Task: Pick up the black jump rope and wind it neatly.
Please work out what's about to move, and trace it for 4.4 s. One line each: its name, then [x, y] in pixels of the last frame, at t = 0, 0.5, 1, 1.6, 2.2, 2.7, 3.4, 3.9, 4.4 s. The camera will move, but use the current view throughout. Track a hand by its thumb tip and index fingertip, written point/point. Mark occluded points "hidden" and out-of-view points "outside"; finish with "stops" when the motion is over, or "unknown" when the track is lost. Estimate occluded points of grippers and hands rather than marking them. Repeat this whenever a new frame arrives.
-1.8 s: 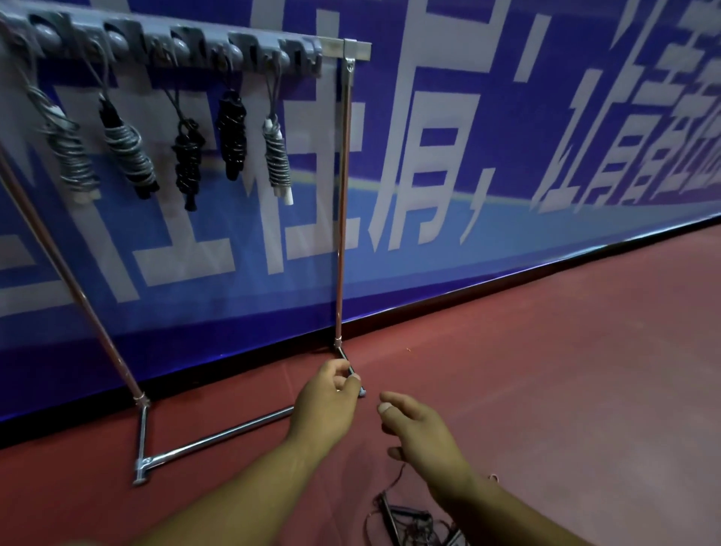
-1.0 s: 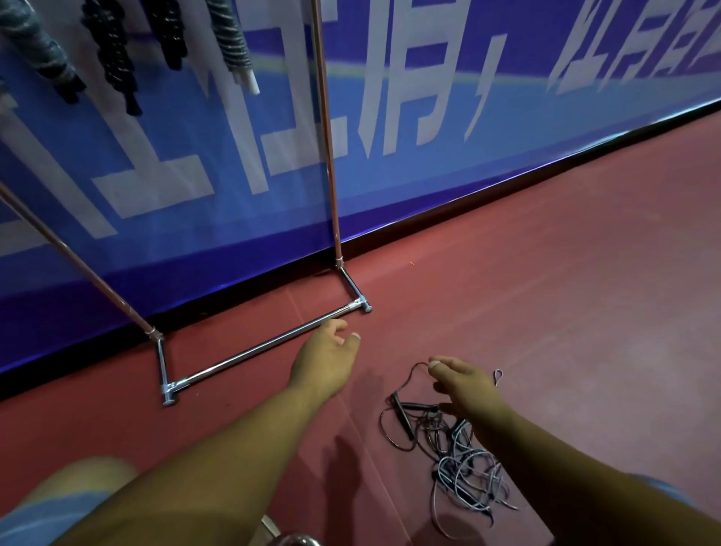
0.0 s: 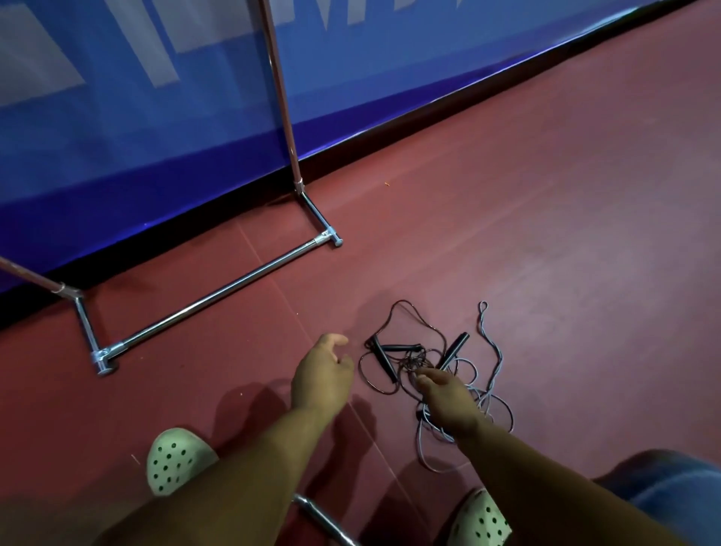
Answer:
black jump rope: [400, 355] [400, 355] [400, 355] [394, 344] [391, 348] [375, 342] [390, 358] [385, 373] [387, 372]
left hand: [345, 357]/[345, 340] [344, 364]/[342, 347] [355, 354]/[352, 339] [341, 354]/[341, 343] [337, 359]/[339, 353] [336, 360]/[342, 352] [292, 311]/[301, 326] [350, 366]/[347, 380] [357, 395]/[350, 409]
right hand: [418, 383]/[410, 392] [379, 393]/[383, 386] [382, 381]/[385, 375] [369, 366]/[367, 356] [357, 364]/[359, 356] [334, 377]/[330, 360] [329, 395]/[338, 390] [369, 421]/[377, 425] [383, 416]/[385, 418]

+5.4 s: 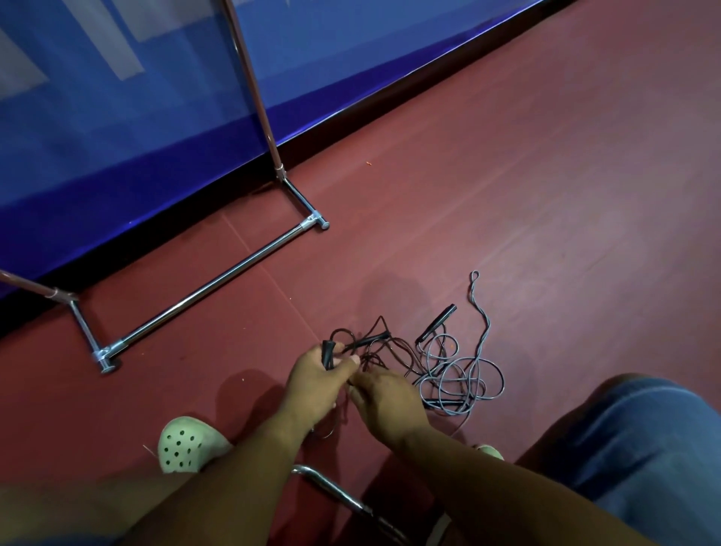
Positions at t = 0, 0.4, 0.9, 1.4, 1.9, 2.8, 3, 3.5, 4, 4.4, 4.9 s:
black jump rope: [366, 346] [356, 349] [342, 360] [342, 365] [317, 362] [303, 377] [315, 369] [318, 384] [284, 390] [281, 420] [243, 438]
left hand: [353, 356]/[347, 353] [319, 338]/[324, 343] [264, 324]/[268, 334] [294, 340]/[285, 334] [309, 339]/[310, 350] [305, 337]/[304, 341] [325, 365]/[326, 368] [296, 382]/[326, 377] [244, 383]/[237, 323] [244, 401]/[258, 365] [199, 395]/[236, 405]
right hand: [349, 386]/[348, 376] [352, 377]/[359, 375] [386, 374]/[396, 372] [372, 369]/[373, 371] [339, 351]/[332, 344] [328, 354]/[329, 365] [312, 317]/[300, 351] [323, 333]/[313, 348] [298, 329]/[261, 353] [258, 355]/[235, 398] [225, 439]/[170, 464]

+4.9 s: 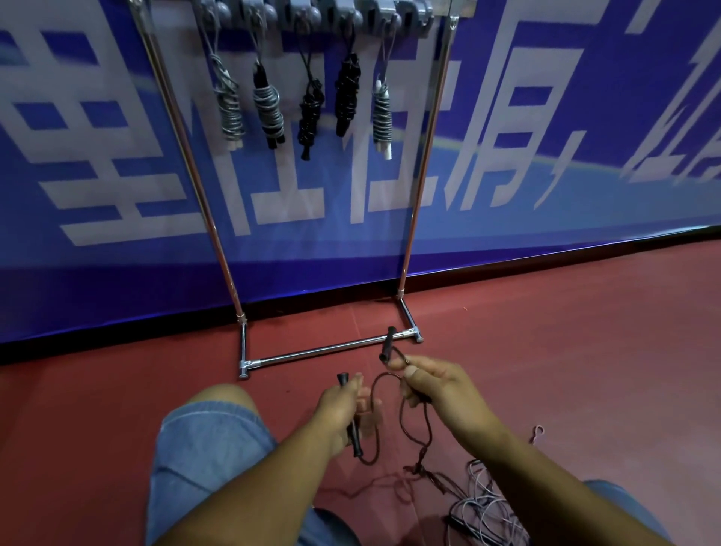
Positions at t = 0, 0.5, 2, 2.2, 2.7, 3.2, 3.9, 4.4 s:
black jump rope: [389, 394] [354, 384] [400, 417] [391, 392] [360, 372] [363, 370] [396, 392] [362, 337]
left hand: [360, 377]/[370, 395] [338, 338]/[350, 346] [415, 375]/[424, 386] [390, 346]/[400, 356] [334, 319]/[353, 346] [357, 338]/[363, 349] [401, 401]/[388, 388] [371, 336]/[357, 358]
right hand: [407, 368]/[389, 366] [409, 410]/[412, 427] [405, 354]/[393, 349] [398, 357]/[396, 342] [385, 396]/[378, 407] [396, 383]/[395, 403] [406, 379]/[413, 401] [421, 371]/[409, 386]

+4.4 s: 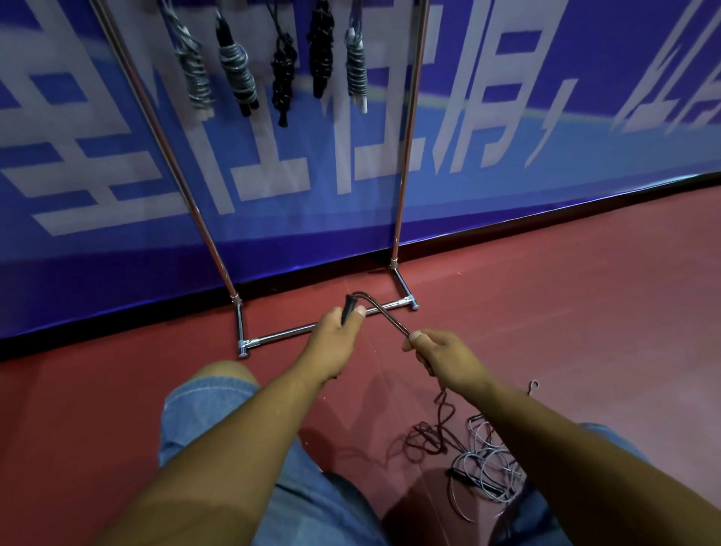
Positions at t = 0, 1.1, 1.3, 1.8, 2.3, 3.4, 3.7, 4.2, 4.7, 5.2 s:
black jump rope: [355, 306] [371, 320] [375, 334] [365, 317] [293, 292] [357, 324] [316, 303] [345, 325] [366, 343] [331, 316]
left hand: [365, 304]/[352, 327] [374, 307]/[388, 318] [396, 337]/[402, 332] [373, 287]/[375, 301] [287, 262]/[294, 274] [368, 301]/[366, 309] [319, 280]/[319, 287] [366, 318]/[360, 321] [385, 337]/[391, 347] [338, 306]/[341, 314]
right hand: [416, 335]/[405, 351] [421, 322]/[410, 333] [415, 324]/[410, 342] [403, 321]/[400, 345] [426, 365]/[426, 385] [399, 356]/[401, 383] [414, 366]/[411, 389] [418, 366]/[418, 376] [384, 364]/[386, 378] [406, 373]/[405, 382]

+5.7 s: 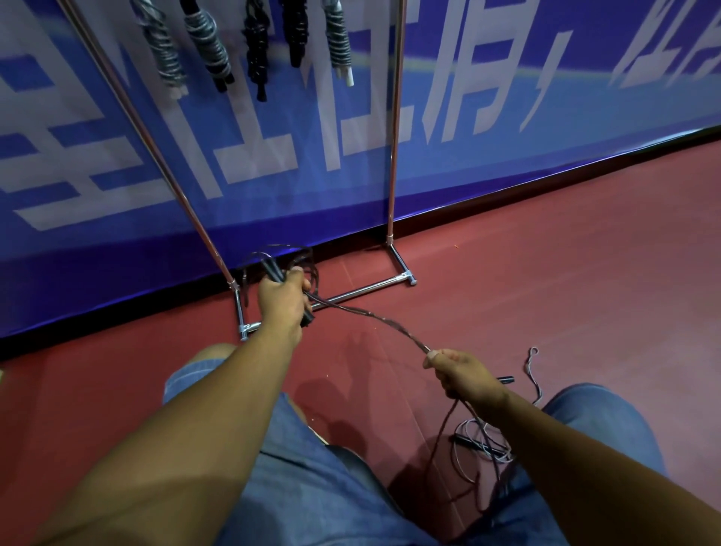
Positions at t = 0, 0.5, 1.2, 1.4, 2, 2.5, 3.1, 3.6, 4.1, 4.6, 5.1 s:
black jump rope: [295, 287] [353, 310] [361, 313] [367, 322] [378, 355] [381, 347] [384, 342] [380, 315] [362, 301] [361, 303] [341, 303]
left hand: [296, 272]/[301, 279] [360, 314]/[355, 311] [369, 325]/[359, 305] [364, 334]/[354, 320] [389, 356]/[379, 349] [400, 364]/[391, 365] [398, 332]/[400, 340] [389, 314]/[386, 322] [379, 287]/[377, 308] [371, 299]/[372, 315] [355, 288]/[357, 298]
right hand: [430, 356]/[425, 367] [425, 323]/[415, 316] [439, 344]/[435, 350] [455, 344]/[449, 346] [446, 346]/[444, 336] [398, 326]/[383, 328] [415, 305]/[412, 321] [423, 305]/[415, 300] [384, 320]/[368, 303] [374, 328]/[380, 326] [373, 338]/[385, 352]

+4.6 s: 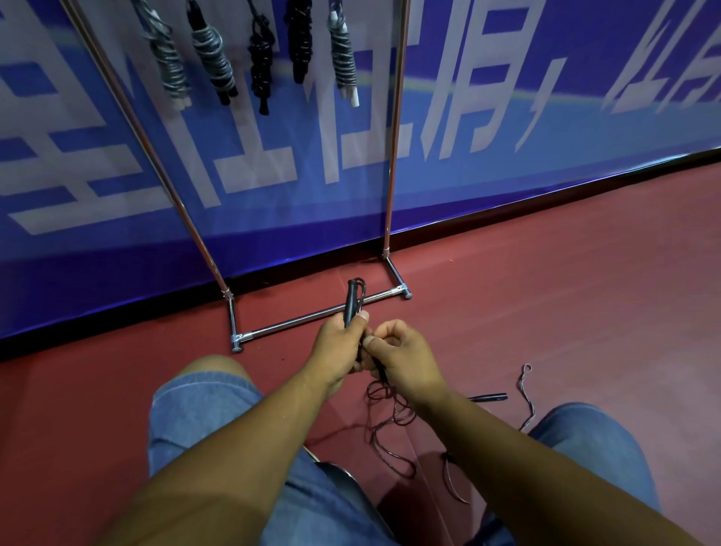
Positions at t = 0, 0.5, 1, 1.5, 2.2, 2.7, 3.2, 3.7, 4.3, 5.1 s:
black jump rope: [355, 317] [336, 316] [351, 319] [368, 345] [384, 370] [384, 354] [391, 344] [399, 344] [374, 329] [391, 372]
left hand: [365, 314]/[366, 329] [349, 302]/[351, 311] [389, 329]/[365, 328] [368, 378]/[362, 366] [383, 389]/[372, 392] [398, 367]/[378, 366] [371, 305]/[363, 338] [370, 301]/[383, 320] [344, 291]/[341, 324] [367, 312]/[362, 343]
right hand: [367, 343]/[374, 341] [366, 353]/[378, 367] [375, 347]/[383, 352] [382, 364]/[373, 355] [379, 354]/[393, 361] [389, 338]/[399, 350] [393, 325]/[404, 337] [405, 325]/[399, 332] [357, 358]/[369, 375] [376, 334]/[386, 356]

